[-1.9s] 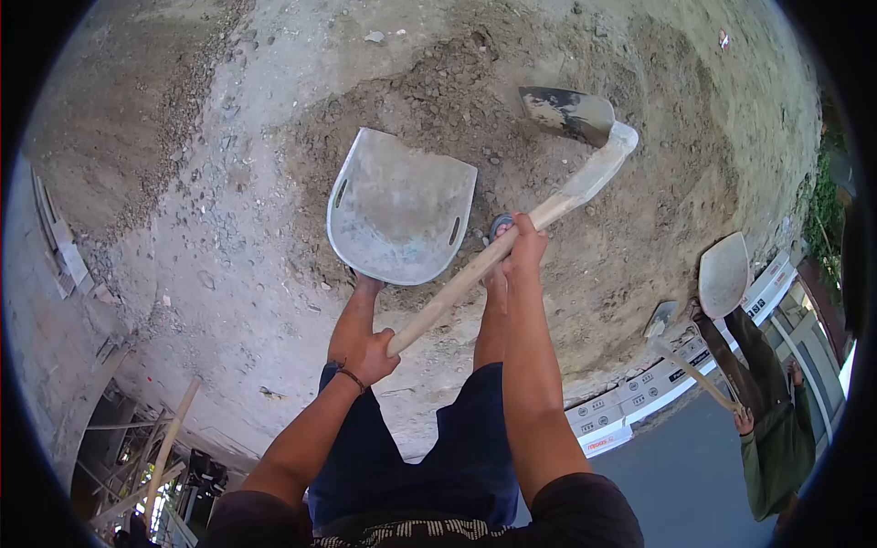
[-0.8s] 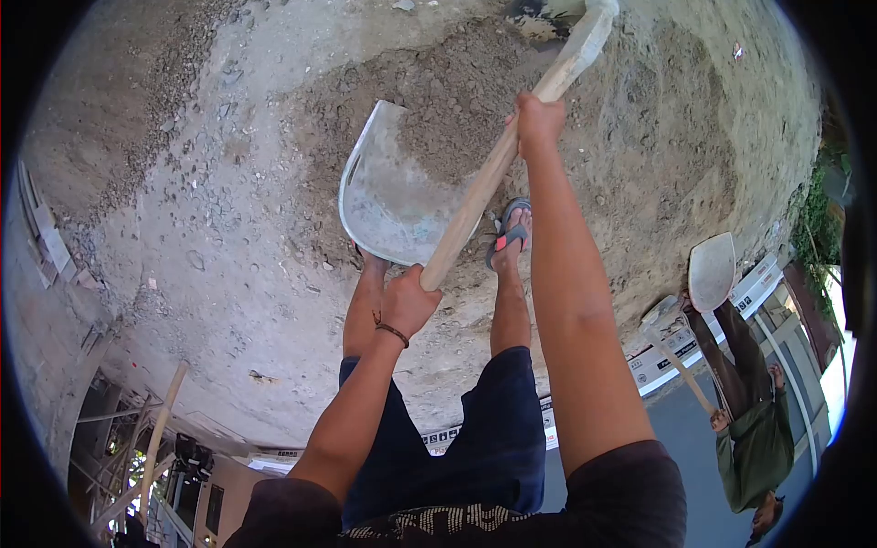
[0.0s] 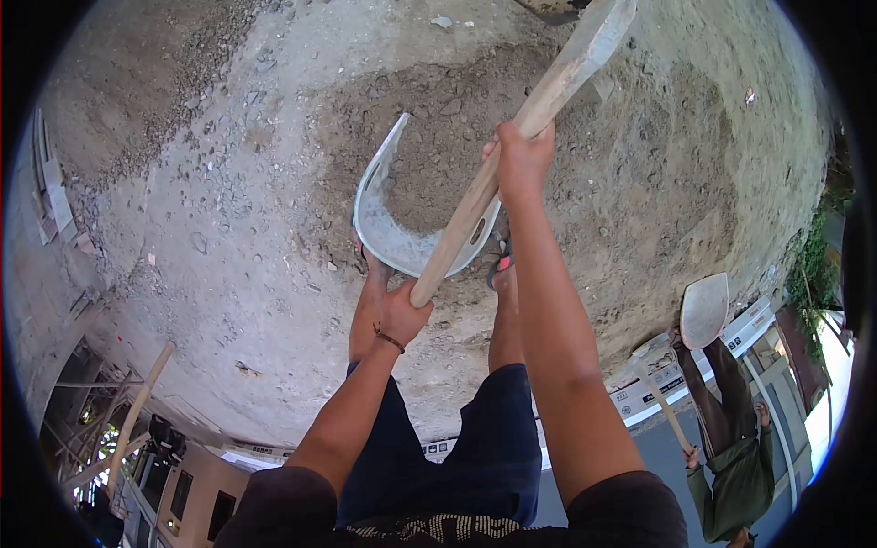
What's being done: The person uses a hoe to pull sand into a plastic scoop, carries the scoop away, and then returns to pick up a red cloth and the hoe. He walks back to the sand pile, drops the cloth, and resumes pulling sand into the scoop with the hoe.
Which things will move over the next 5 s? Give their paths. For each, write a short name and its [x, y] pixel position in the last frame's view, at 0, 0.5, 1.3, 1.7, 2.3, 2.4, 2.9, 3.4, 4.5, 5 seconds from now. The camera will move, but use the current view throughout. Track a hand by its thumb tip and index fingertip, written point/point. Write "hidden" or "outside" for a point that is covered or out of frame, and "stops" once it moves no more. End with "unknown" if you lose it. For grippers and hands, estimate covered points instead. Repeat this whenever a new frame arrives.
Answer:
wooden-handled hoe: [537, 110] [491, 190] [509, 168] [462, 102] [480, 83] [474, 102] [511, 120] [482, 179] [473, 98] [498, 150]
left hand: [429, 298]/[421, 291] [452, 385]/[447, 376] [454, 352]/[449, 343] [468, 297]/[464, 293] [459, 275]/[456, 266] [461, 285]/[458, 278] [457, 302]/[454, 292] [454, 366]/[451, 354] [472, 282]/[469, 278] [469, 338]/[466, 327]
right hand: [504, 123]/[521, 117] [460, 227]/[471, 219] [469, 203]/[479, 197] [447, 124]/[460, 118] [453, 103]/[461, 101] [454, 117]/[464, 115] [473, 144]/[482, 140] [452, 214]/[460, 209] [454, 116]/[462, 116] [463, 179]/[472, 176]

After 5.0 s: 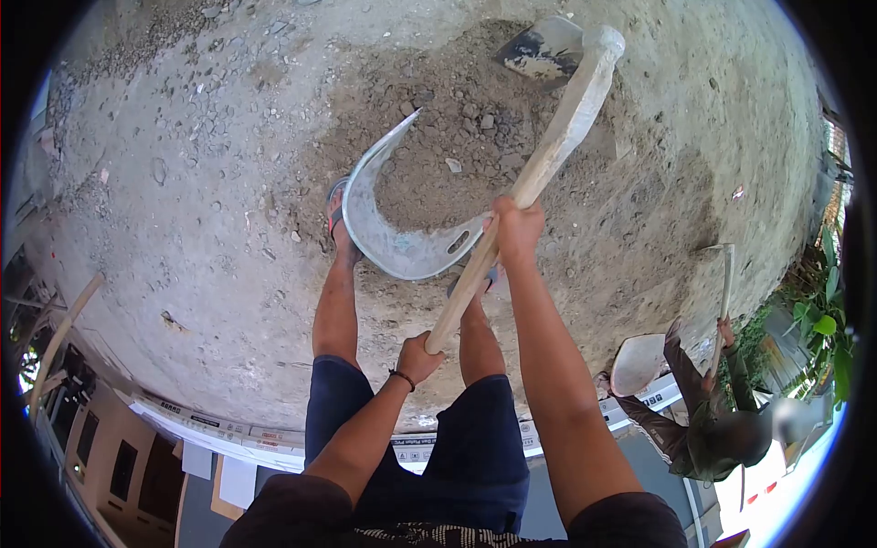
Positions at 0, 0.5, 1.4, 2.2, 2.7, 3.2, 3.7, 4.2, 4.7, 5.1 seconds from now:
wooden-handled hoe: [533, 179] [533, 176] [487, 168] [515, 179] [476, 260] [544, 213] [492, 236] [428, 292] [582, 149] [512, 254]
left hand: [441, 352]/[439, 339] [453, 369]/[446, 360] [478, 382]/[460, 368] [499, 365]/[487, 350] [349, 423]/[344, 412] [394, 344]/[390, 331] [370, 398]/[364, 387] [280, 445]/[275, 439] [470, 302]/[468, 288] [403, 396]/[400, 383]
right hand: [501, 198]/[508, 197] [509, 183]/[513, 186] [470, 181]/[473, 181] [495, 188]/[498, 191] [445, 263]/[446, 269] [516, 213]/[517, 216] [464, 236]/[462, 242] [374, 316]/[380, 318] [560, 149]/[571, 152] [479, 268]/[489, 264]

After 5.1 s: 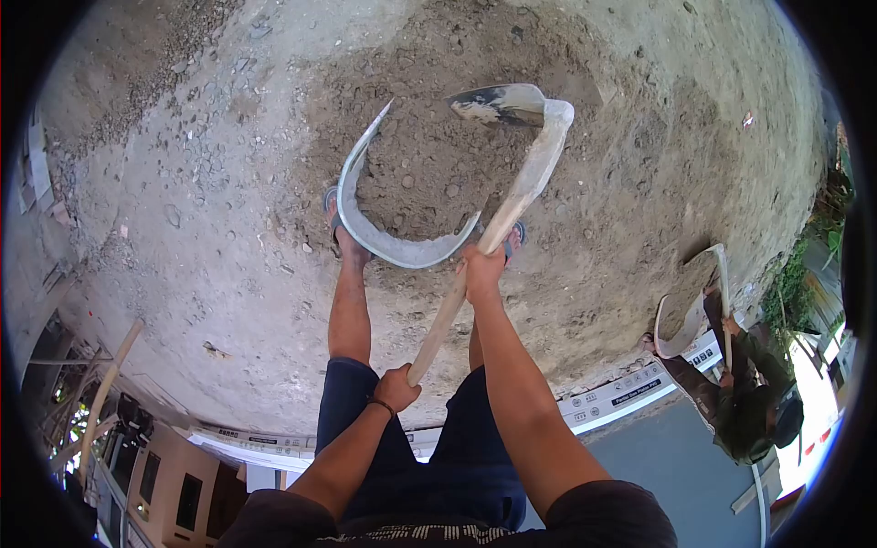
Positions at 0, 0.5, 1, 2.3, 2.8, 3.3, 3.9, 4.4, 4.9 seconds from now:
wooden-handled hoe: [503, 222] [573, 109] [552, 150] [489, 192] [480, 133] [505, 118] [501, 164] [495, 153] [462, 213]
left hand: [418, 383]/[415, 370] [469, 257]/[461, 245] [429, 292]/[424, 283] [425, 366]/[421, 359] [425, 320]/[422, 314] [414, 293]/[411, 283] [423, 345]/[420, 336] [429, 352]/[424, 346] [385, 440]/[381, 422]
right hand: [469, 242]/[481, 237] [556, 115]/[576, 120] [514, 156]/[533, 153] [453, 214]/[474, 205] [441, 151]/[461, 146] [453, 132]/[472, 127] [451, 184]/[466, 176] [455, 168]/[474, 166] [444, 177]/[459, 173]

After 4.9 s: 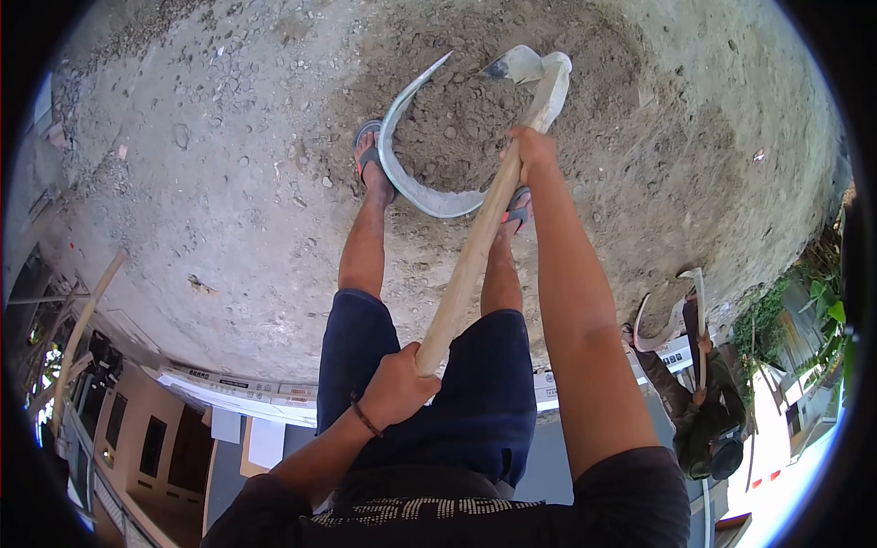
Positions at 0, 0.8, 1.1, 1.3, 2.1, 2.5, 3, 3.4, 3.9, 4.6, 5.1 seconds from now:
wooden-handled hoe: [510, 171] [592, 173] [556, 168] [546, 166] [504, 158] [489, 174] [463, 223] [602, 139] [612, 86] stops
pale green plastic scoop: [447, 144] [447, 144] [447, 144] [447, 144] [447, 144] [447, 144] [447, 144] [447, 144] [452, 142] [498, 208] hidden
left hand: [433, 377]/[425, 359] [452, 268]/[449, 252] [431, 305]/[427, 291] [421, 299]/[415, 284] [405, 327]/[398, 313] [418, 350]/[411, 338] [310, 380]/[306, 371] [525, 297]/[521, 268] [415, 85]/[404, 90] [362, 214]/[375, 247] unknown
right hand: [510, 134]/[520, 134] [612, 146]/[622, 152] [571, 141]/[584, 146] [568, 136]/[579, 140] [514, 121]/[528, 123] [505, 129]/[520, 130] [438, 225]/[463, 214] [588, 149]/[595, 149] [495, 184]/[499, 183] [562, 262]/[567, 267] unknown

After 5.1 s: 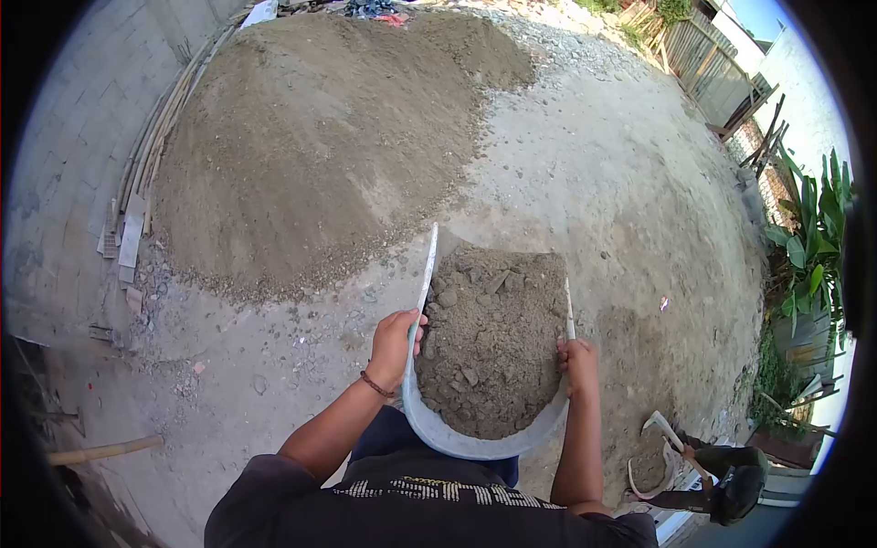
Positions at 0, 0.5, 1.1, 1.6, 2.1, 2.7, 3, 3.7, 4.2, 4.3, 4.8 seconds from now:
pale green plastic scoop: [491, 345] [556, 120] [566, 17] [556, 0] outside outside outside outside outside outside outside
left hand: [413, 312]/[424, 325] [504, 99]/[509, 108] [542, 8]/[542, 12] outside outside outside outside [528, 2]/[531, 3] [530, 0]/[533, 1] outside outside
right hand: [566, 343]/[563, 347] [611, 149]/[606, 154] [608, 43]/[607, 44] [582, 11]/[582, 11] outside outside outside outside outside outside outside

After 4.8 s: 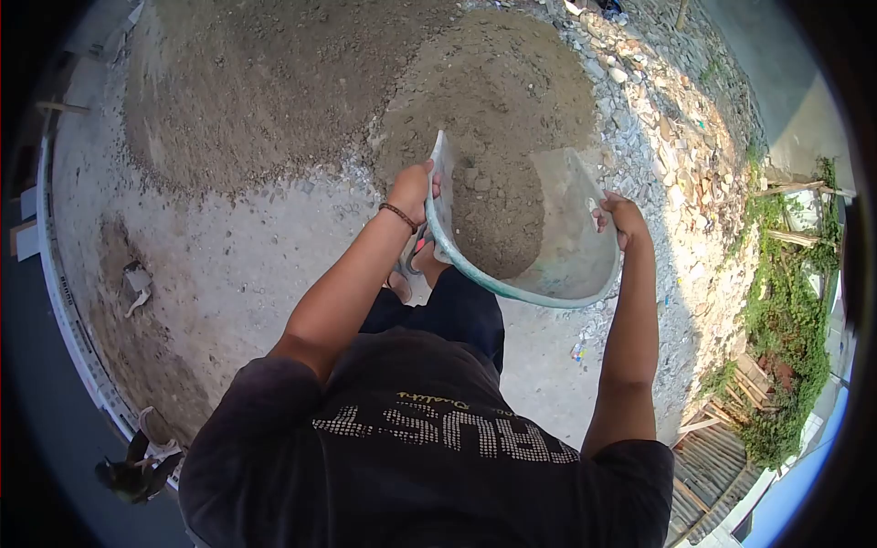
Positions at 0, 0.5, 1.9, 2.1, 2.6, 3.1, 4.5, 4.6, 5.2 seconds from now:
pale green plastic scoop: [521, 226] [503, 256] [307, 453] [262, 439] [190, 402] [137, 367] [83, 311] [79, 311] [62, 316]
left hand: [437, 162]/[446, 169] [420, 219]/[424, 221] [310, 443]/[314, 450] [268, 433]/[274, 441] [189, 405]/[198, 414] [135, 370]/[142, 379] [81, 326]/[85, 328] [78, 321]/[81, 324] [62, 313]/[64, 317]
right hand: [605, 204]/[599, 193] [566, 236]/[561, 232] [285, 251]/[288, 251] [245, 235]/[247, 234] [143, 215]/[146, 214] [118, 227]/[122, 227] [57, 196]/[59, 195] [64, 198]/[66, 197] [51, 226]/[53, 223]

